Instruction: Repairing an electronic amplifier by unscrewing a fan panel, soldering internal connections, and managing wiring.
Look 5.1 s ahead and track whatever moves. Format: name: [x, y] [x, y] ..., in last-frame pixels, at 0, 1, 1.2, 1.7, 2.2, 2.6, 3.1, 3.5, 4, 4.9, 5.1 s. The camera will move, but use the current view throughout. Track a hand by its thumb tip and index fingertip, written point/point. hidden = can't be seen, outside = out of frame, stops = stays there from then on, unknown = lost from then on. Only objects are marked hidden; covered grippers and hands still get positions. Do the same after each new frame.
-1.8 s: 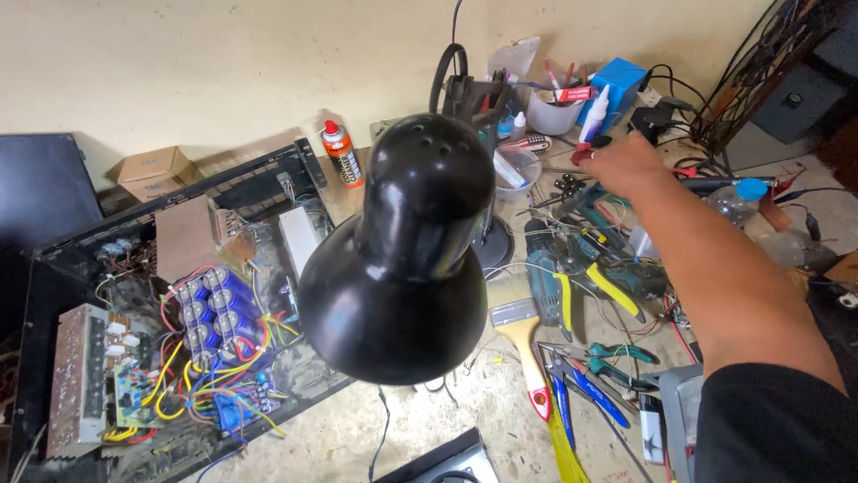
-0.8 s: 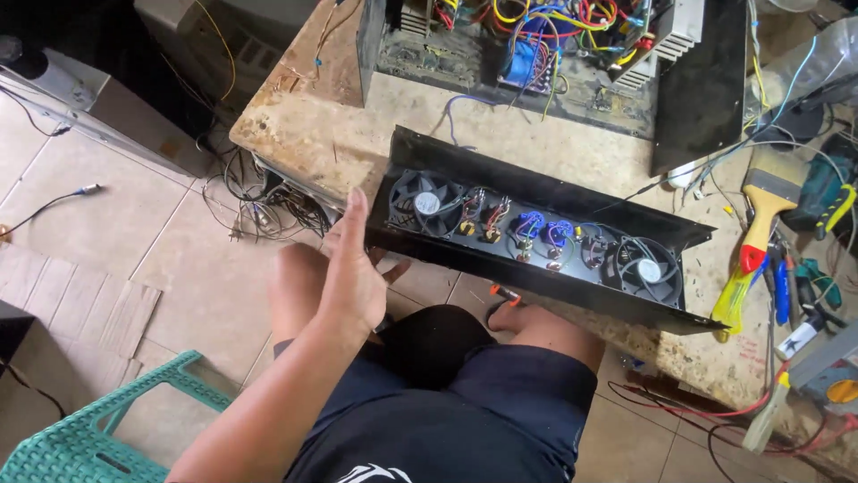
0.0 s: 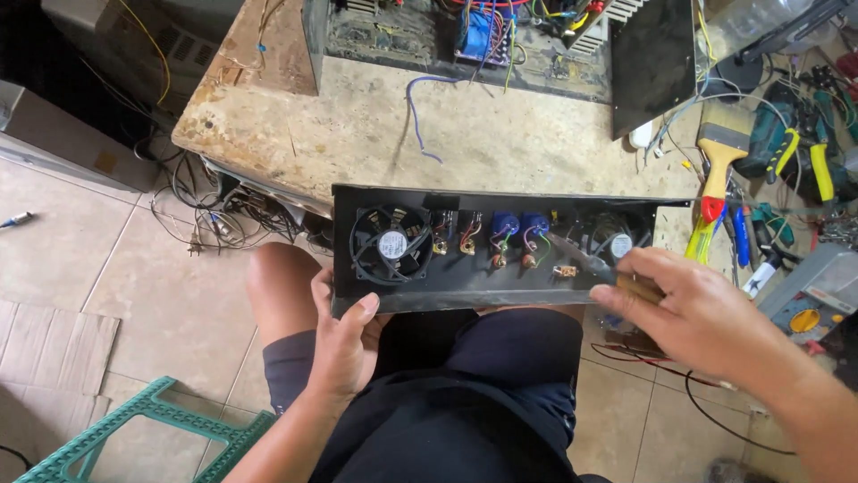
black metal panel with two fans: [496, 250] [475, 404] [472, 411] [461, 413] [459, 414] [459, 415] [458, 419] [455, 418] [436, 405] [426, 408] [425, 408]
cutting pliers with blue and tan handles: [601, 271] [516, 385] [522, 397] [518, 410] [515, 411] [516, 415] [502, 413] [490, 399] [461, 368] [454, 380] [454, 379]
left hand: [372, 298]/[346, 273] [371, 421]/[352, 392] [372, 435]/[353, 402] [365, 430]/[352, 388] [365, 438]/[351, 392] [369, 444]/[351, 397] [377, 453]/[353, 404] [372, 455]/[346, 411] [347, 447]/[322, 424] [332, 466]/[309, 429] [332, 465]/[309, 429]
right hand: [600, 296]/[625, 302] [522, 400]/[568, 420] [527, 411]/[570, 436] [523, 424]/[569, 457] [519, 426]/[568, 457] [519, 433]/[569, 468] [504, 430]/[552, 466] [494, 412]/[525, 420] [462, 387]/[514, 388] [469, 394]/[500, 410] [468, 396]/[491, 392]

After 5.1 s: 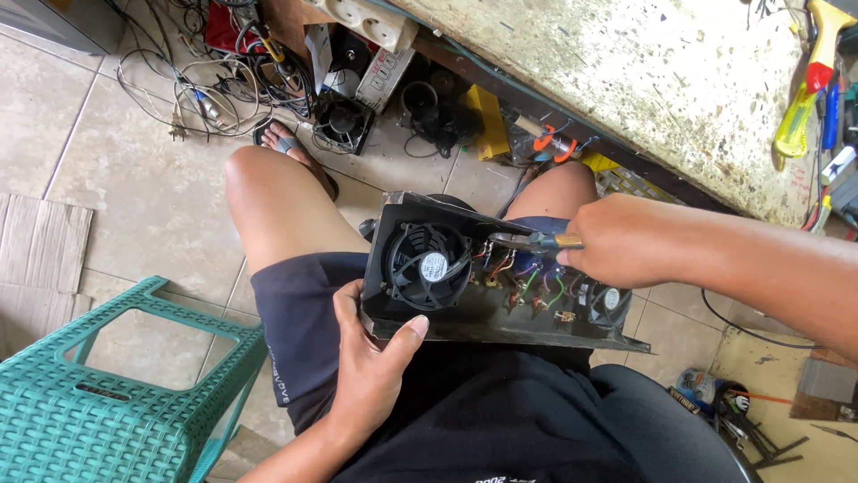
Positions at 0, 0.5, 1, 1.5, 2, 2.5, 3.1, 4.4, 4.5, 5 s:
cutting pliers with blue and tan handles: [540, 241] [539, 246] [543, 237] [552, 244] [550, 243] [558, 239] [577, 262] stops
left hand: [417, 321]/[378, 290] [418, 323]/[379, 291] [422, 323]/[380, 290] [442, 338]/[389, 298] [450, 345]/[394, 304] [425, 328]/[379, 296] [433, 333]/[389, 302] [445, 341]/[391, 307] stops
right hand: [563, 254]/[579, 256] [562, 257]/[589, 275] [543, 255]/[598, 273] [573, 257]/[615, 265] [571, 256]/[602, 254] [564, 259]/[595, 257] [595, 276]/[619, 281] [599, 278]/[629, 290] stops

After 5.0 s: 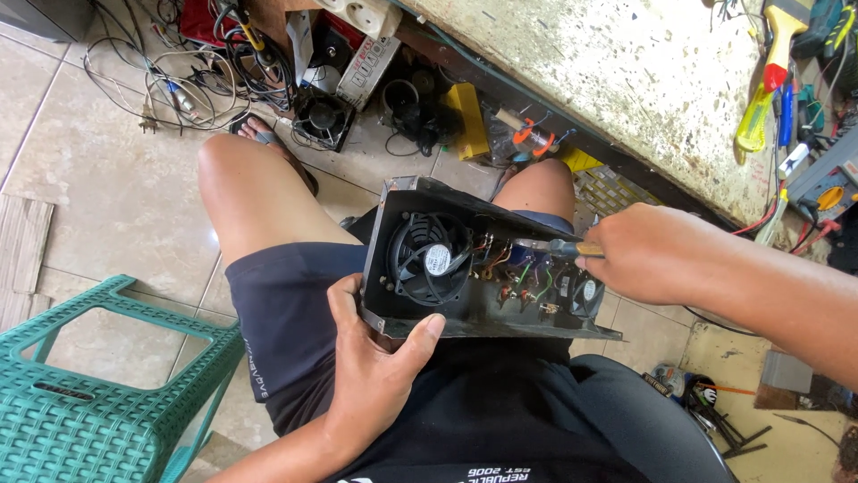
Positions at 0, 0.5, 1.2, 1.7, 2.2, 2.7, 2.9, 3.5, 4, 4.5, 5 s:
right hand: [581, 259]/[610, 272] [581, 259]/[610, 271] [570, 264]/[606, 271] [564, 263]/[606, 269] [577, 252]/[592, 261] [572, 253]/[601, 268] [572, 256]/[600, 269] [568, 261]/[570, 241] [572, 251]/[581, 243] [583, 244]/[584, 239] [565, 248]/[599, 254]

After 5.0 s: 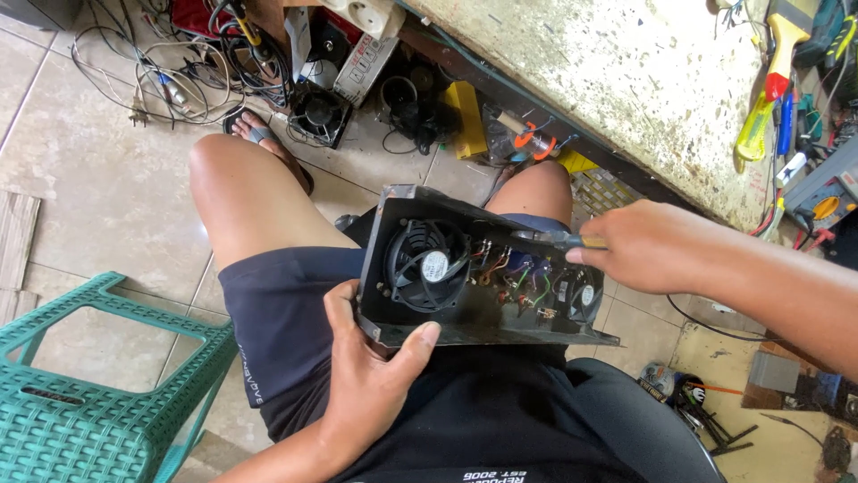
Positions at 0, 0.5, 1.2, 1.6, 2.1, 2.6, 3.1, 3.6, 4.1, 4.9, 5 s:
black metal panel with two fans: [485, 275] [494, 277] [494, 277] [494, 276] [490, 273] [490, 268] [498, 266] [500, 261] [498, 256] [491, 268] [491, 264]
cutting pliers with blue and tan handles: [563, 239] [555, 254] [554, 256] [559, 259] [555, 259] [699, 200] [692, 113] [693, 107] [682, 112] [704, 106] [730, 89]
left hand: [427, 327]/[374, 292] [408, 324]/[366, 285] [412, 327]/[368, 286] [412, 326]/[369, 285] [409, 321]/[365, 282] [357, 274]/[342, 246] [362, 262]/[349, 243] [362, 248]/[352, 237] [359, 239]/[356, 234] [351, 256]/[342, 237] [352, 261]/[343, 238]
right hand: [567, 256]/[600, 262] [564, 268]/[591, 281] [569, 270]/[577, 273] [565, 274]/[599, 291] [546, 270]/[577, 277] [681, 229]/[661, 213] [672, 128]/[694, 116] [685, 116]/[703, 99] [675, 126]/[674, 142] [707, 135]/[727, 130] [723, 156]/[758, 133]

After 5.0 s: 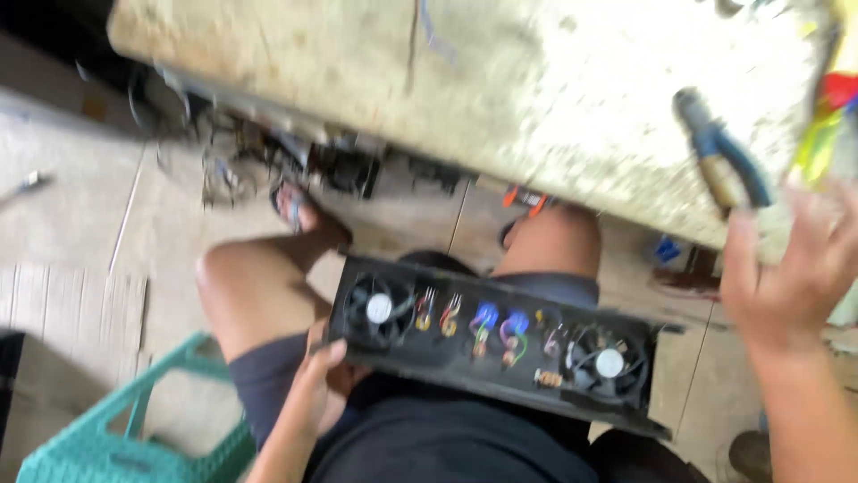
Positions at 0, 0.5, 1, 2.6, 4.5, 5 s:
black metal panel with two fans: [489, 335] [494, 338] [599, 201] [663, 9] outside outside
left hand: [341, 348]/[339, 321] [345, 345]/[355, 313] [366, 258]/[326, 177] [476, 54]/outside unknown
right hand: [745, 211]/[788, 182] [654, 348]/[658, 338] outside outside outside outside

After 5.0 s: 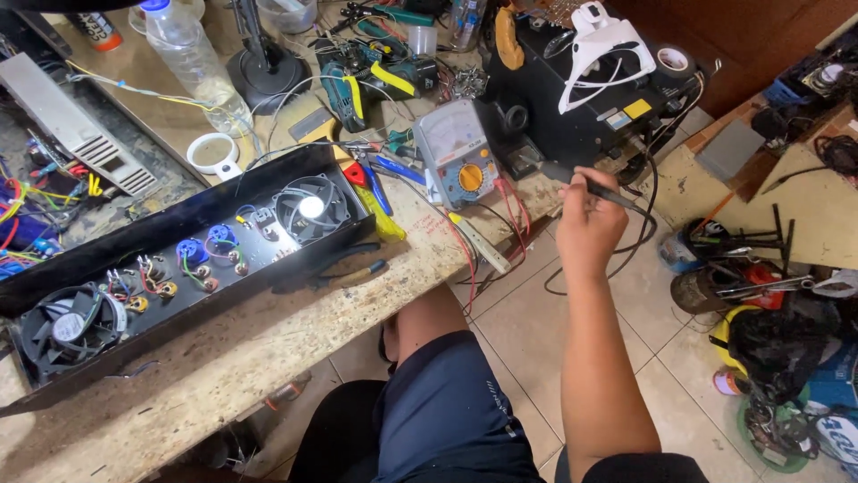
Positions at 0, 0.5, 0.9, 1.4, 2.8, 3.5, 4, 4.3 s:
grey and black soldering iron: [587, 185] [582, 180] [372, 217] [166, 198] [188, 208] stops
thin solder wire: hidden outside outside outside [93, 254] [94, 254] [98, 254] [82, 250]
right hand: [576, 181]/[571, 174] [600, 187]/[597, 177] [384, 219]/[393, 199] [169, 185]/[179, 186] [185, 196]/[200, 199] [182, 194]/[197, 198] stops

